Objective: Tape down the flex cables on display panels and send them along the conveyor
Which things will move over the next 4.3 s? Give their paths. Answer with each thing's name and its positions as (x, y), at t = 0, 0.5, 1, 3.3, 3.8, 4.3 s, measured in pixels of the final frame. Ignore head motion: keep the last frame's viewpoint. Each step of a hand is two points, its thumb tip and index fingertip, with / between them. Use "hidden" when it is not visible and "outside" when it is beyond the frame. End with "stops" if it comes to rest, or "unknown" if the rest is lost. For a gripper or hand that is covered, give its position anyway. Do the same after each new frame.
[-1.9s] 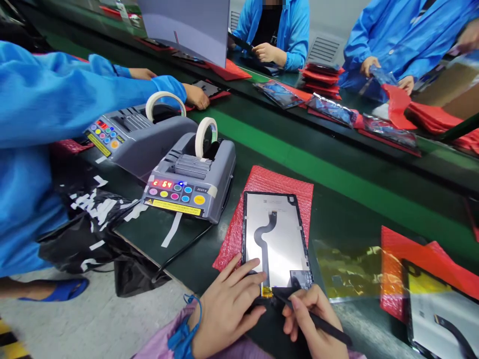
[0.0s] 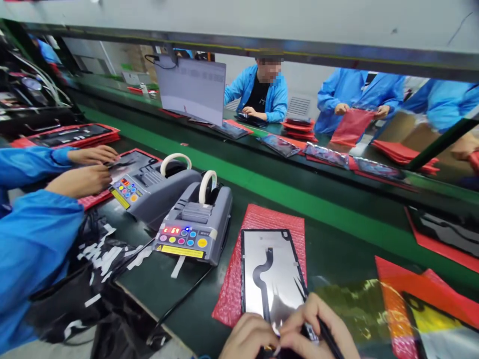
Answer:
display panel with flex cable: (271, 276) (272, 290) (273, 290) (286, 171) stops
display panel with flex cable: (448, 230) (448, 230) (448, 230) (384, 211) (364, 202) (277, 289)
red bubble-wrap sleeve: (445, 240) (445, 240) (445, 240) (395, 225) (351, 207) (300, 275)
black tweezers: (284, 313) (274, 266) (271, 260) (358, 203) (388, 219) (408, 356)
strip of white tape: (215, 281) (256, 292) (255, 286) hidden hidden hidden

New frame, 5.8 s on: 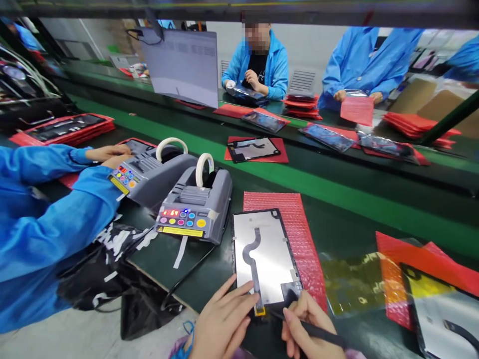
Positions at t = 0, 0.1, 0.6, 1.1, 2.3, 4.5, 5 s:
black tweezers: (311, 329) (311, 332) (299, 316) (288, 301) (288, 327) hidden hidden
left hand: (241, 314)/(261, 299) (240, 313)/(261, 298) (246, 311)/(259, 296) (258, 326)/(260, 295) (263, 331)/(264, 312) (260, 331)/(260, 298) (259, 327)/(261, 301)

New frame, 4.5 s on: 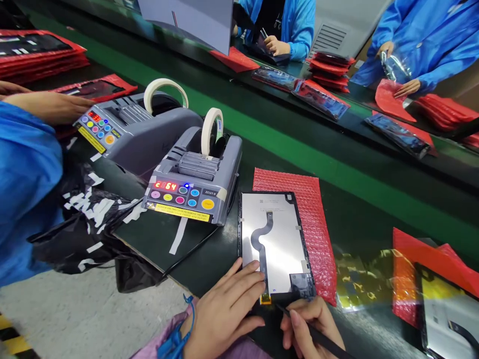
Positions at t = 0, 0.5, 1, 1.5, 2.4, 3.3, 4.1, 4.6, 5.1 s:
display panel with flex cable: (273, 246) (273, 246) (273, 246) (274, 247) (274, 246) (268, 249) (283, 239) (362, 153) (362, 153)
red bubble-wrap sleeve: (293, 229) (293, 229) (293, 229) (293, 229) (293, 229) (293, 229) (307, 206) (367, 167) (367, 167)
black tweezers: hidden hidden hidden hidden (329, 321) (273, 236) (332, 222) (351, 219) (357, 325)
strip of white tape: (178, 235) (178, 235) (178, 235) (178, 235) (285, 330) (251, 247) hidden hidden hidden
yellow transparent film sheet: (372, 277) (372, 277) (372, 277) (372, 277) (372, 277) (372, 277) (372, 277) (372, 277) (328, 264)
left hand: (267, 324)/(267, 288) (265, 320)/(267, 290) (265, 319)/(266, 292) (265, 318)/(265, 304) (275, 354)/(278, 334) (238, 268)/(252, 259) (250, 272)/(255, 240) (246, 263)/(252, 236) (270, 276)/(287, 256)

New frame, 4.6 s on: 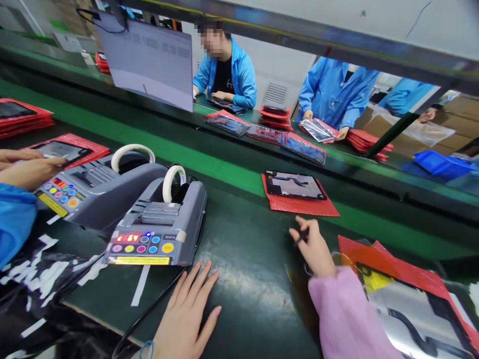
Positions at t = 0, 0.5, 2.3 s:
black tweezers: (302, 237) (327, 343) outside
yellow transparent film sheet: (329, 284) (298, 286) outside
left hand: (216, 303)/(220, 272) (240, 311)/(253, 285) unknown
right hand: (290, 227)/(304, 230) (310, 341)/(315, 334) (321, 348)/(344, 357)

